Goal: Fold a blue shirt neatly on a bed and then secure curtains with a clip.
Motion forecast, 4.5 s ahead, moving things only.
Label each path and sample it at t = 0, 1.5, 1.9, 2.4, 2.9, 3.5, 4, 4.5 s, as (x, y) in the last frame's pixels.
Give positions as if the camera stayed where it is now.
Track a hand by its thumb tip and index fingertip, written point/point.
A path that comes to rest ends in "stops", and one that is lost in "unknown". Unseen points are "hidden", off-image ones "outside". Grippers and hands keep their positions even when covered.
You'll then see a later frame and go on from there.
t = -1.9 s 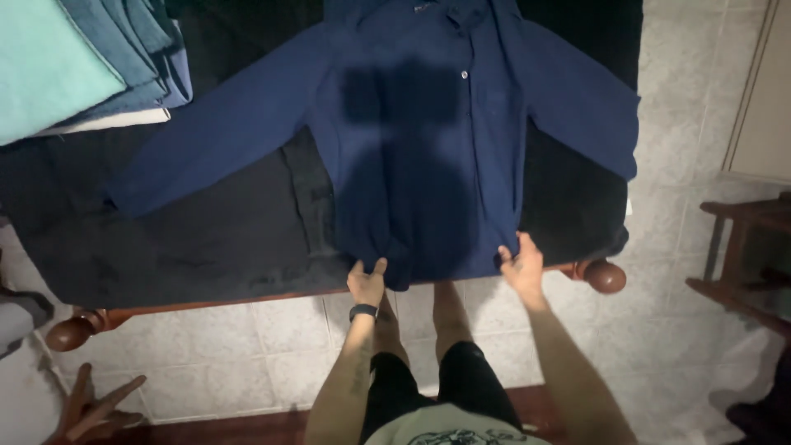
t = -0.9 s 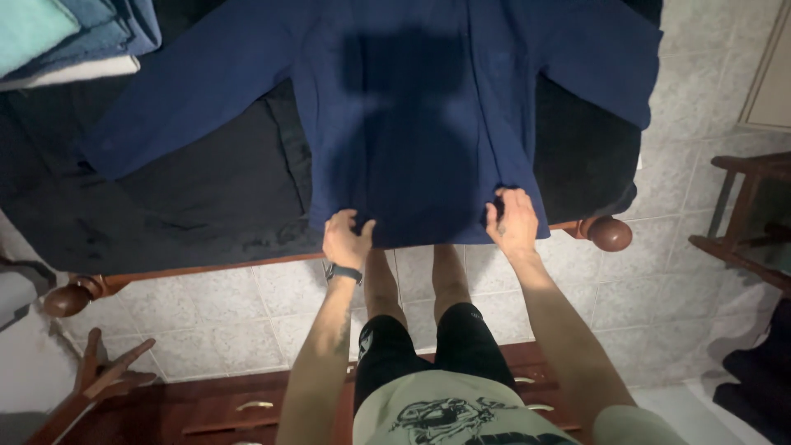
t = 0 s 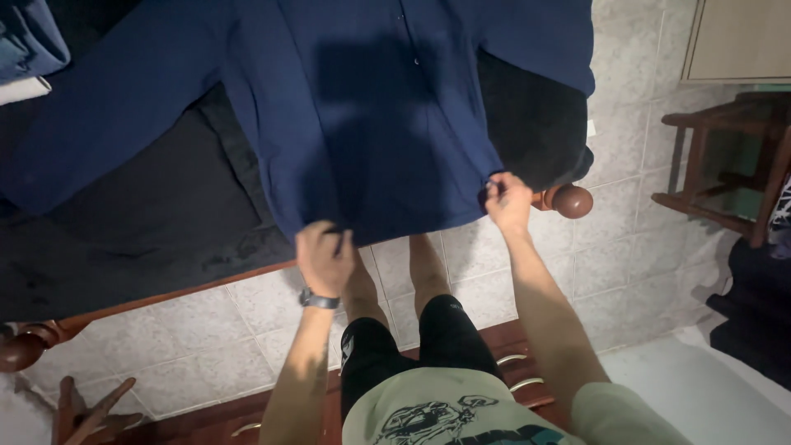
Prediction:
blue long-sleeved shirt: (365, 74) (361, 74) (348, 73) (338, 78) (338, 73) (350, 79) (326, 61) (332, 63)
left hand: (346, 233)/(337, 238) (435, 203)/(429, 199) (416, 214)/(401, 198) (124, 54)/(99, 14) (92, 10)/(82, 4) outside (367, 177)/(357, 155) (407, 206)/(399, 207)
right hand: (495, 185)/(494, 178) (447, 198)/(451, 198) (369, 87)/(362, 49) (273, 42)/(263, 19) outside outside outside unknown

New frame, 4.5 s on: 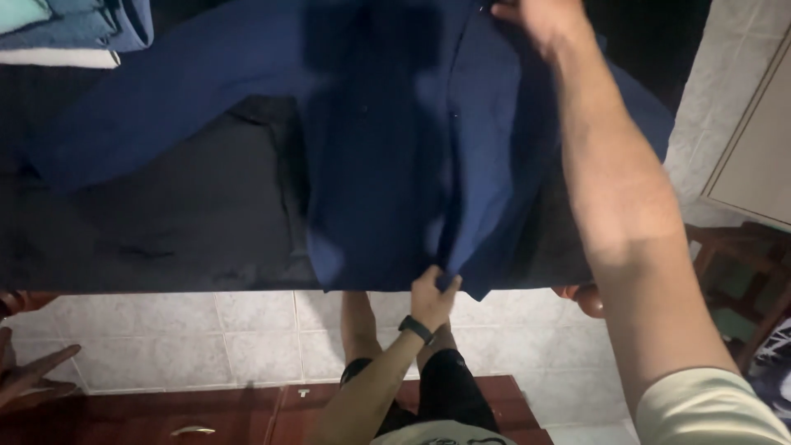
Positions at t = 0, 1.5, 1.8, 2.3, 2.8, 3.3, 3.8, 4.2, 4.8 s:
blue long-sleeved shirt: (426, 117) (433, 144) (435, 151) (435, 148) (426, 157) (426, 155) (431, 151) (435, 154) (445, 153)
left hand: (458, 276)/(448, 273) (463, 274)/(470, 281) (458, 277)/(457, 286) (453, 283)/(447, 274) (444, 299)/(441, 291) (432, 294)/(427, 284) (436, 305)/(432, 300) (442, 307)/(443, 307) (460, 324)/(461, 323)

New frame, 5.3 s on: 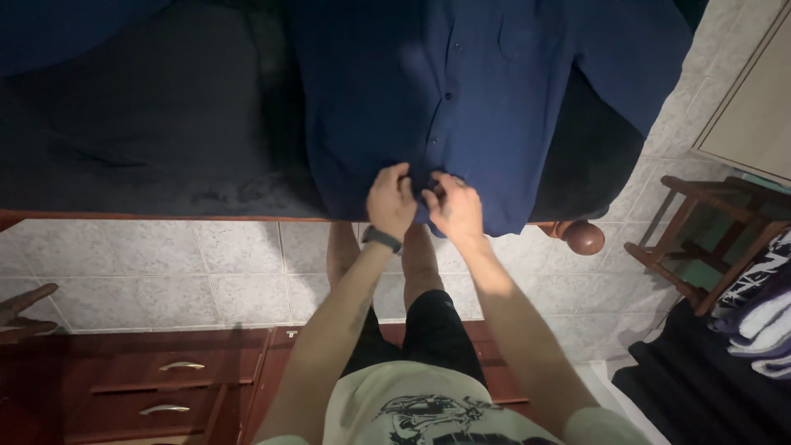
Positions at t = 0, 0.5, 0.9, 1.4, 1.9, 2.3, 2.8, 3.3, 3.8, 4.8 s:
blue long-sleeved shirt: (435, 64) (437, 54) (440, 42) (440, 52) (436, 53) (436, 50) (433, 49) (434, 48) (434, 45) (446, 46)
left hand: (406, 180)/(409, 168) (414, 173)/(408, 166) (399, 176)/(394, 170) (416, 176)/(411, 173) (418, 177)/(414, 171) (409, 176)/(414, 172) (412, 169)/(412, 166) (414, 170)/(412, 168) (411, 165)/(413, 163) (405, 137)/(402, 132)
right hand: (431, 192)/(434, 179) (424, 184)/(427, 187) (479, 168)/(477, 173) (427, 173)/(424, 175) (427, 170)/(426, 172) (426, 171)/(424, 172) (421, 170)/(421, 165) (419, 165)/(422, 161) (423, 160)/(429, 159) (447, 143)/(448, 134)

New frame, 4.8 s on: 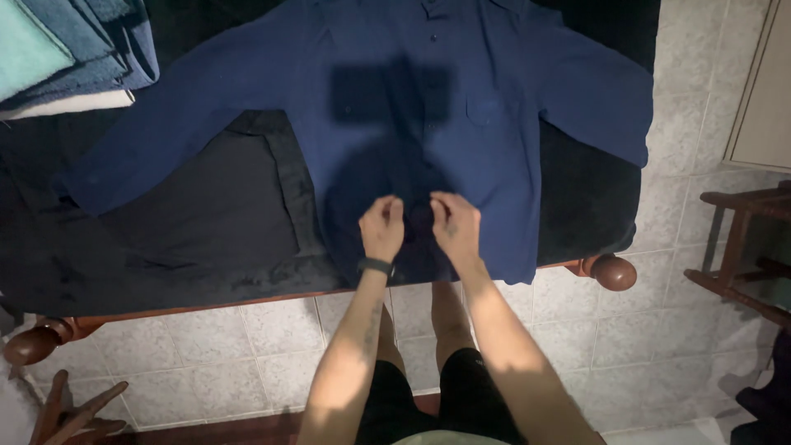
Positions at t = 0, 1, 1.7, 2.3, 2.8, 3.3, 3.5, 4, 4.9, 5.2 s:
left hand: (399, 204)/(396, 200) (410, 195)/(405, 192) (413, 191)/(408, 190) (410, 193)/(406, 191) (406, 196)/(408, 191) (413, 193)/(412, 189) (413, 191)/(411, 188) (414, 191)/(411, 186) (399, 217)/(390, 215) (374, 280)/(366, 266)
right hand: (433, 204)/(433, 196) (418, 191)/(420, 192) (420, 192)/(421, 193) (419, 190)/(418, 192) (419, 189)/(418, 190) (419, 190)/(417, 190) (420, 185)/(417, 184) (420, 184)/(423, 181) (443, 207)/(450, 200) (484, 278)/(500, 260)

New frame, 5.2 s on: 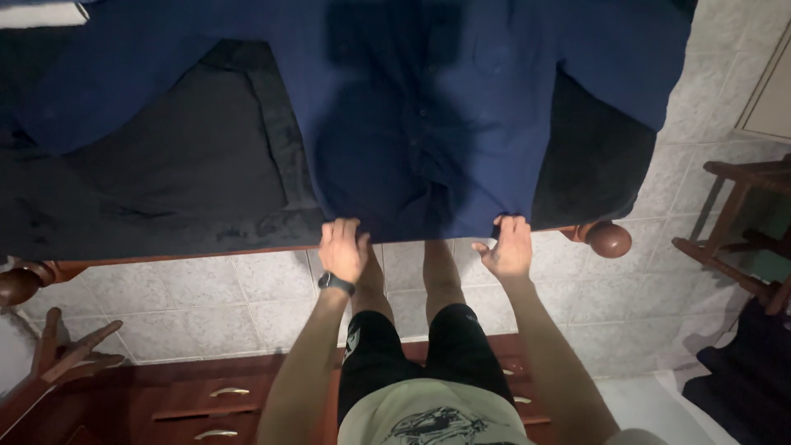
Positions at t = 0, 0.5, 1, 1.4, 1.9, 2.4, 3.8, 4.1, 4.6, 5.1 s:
left hand: (367, 238)/(358, 223) (345, 234)/(343, 233) (328, 253)/(319, 250) (425, 239)/(424, 228) (405, 243)/(404, 236) (411, 261)/(419, 251) (412, 122)/(407, 120) (411, 123)/(408, 125) (413, 122)/(412, 121) (415, 117)/(418, 114)
right hand: (481, 241)/(499, 224) (546, 238)/(549, 237) (501, 254)/(495, 254) (446, 220)/(444, 207) (453, 246)/(444, 237) (433, 261)/(430, 257) (431, 122)/(432, 125) (429, 121)/(432, 121) stops

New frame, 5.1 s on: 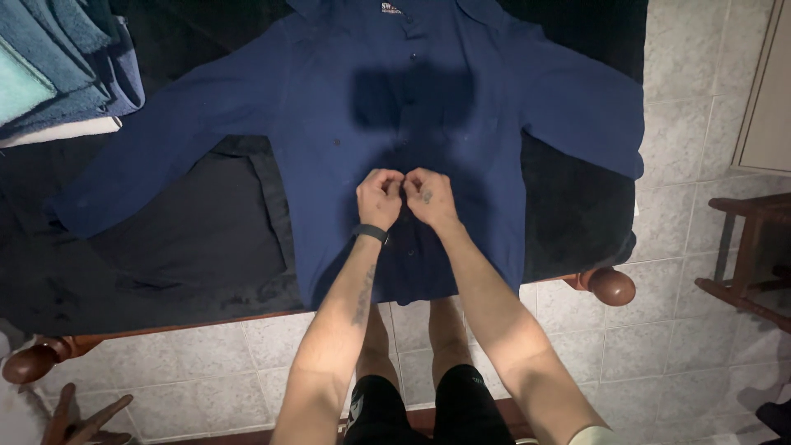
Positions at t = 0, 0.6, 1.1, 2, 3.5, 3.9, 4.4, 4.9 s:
left hand: (395, 179)/(398, 177) (398, 177)/(393, 173) (399, 180)/(391, 171) (395, 182)/(386, 176) (382, 153)/(385, 149) (391, 149)/(388, 148) stops
right hand: (406, 183)/(406, 182) (399, 185)/(405, 179) (403, 185)/(409, 178) (406, 184)/(408, 177) (398, 150)/(399, 148) (400, 157)/(397, 143) (392, 156)/(398, 145) (398, 151)/(400, 144)

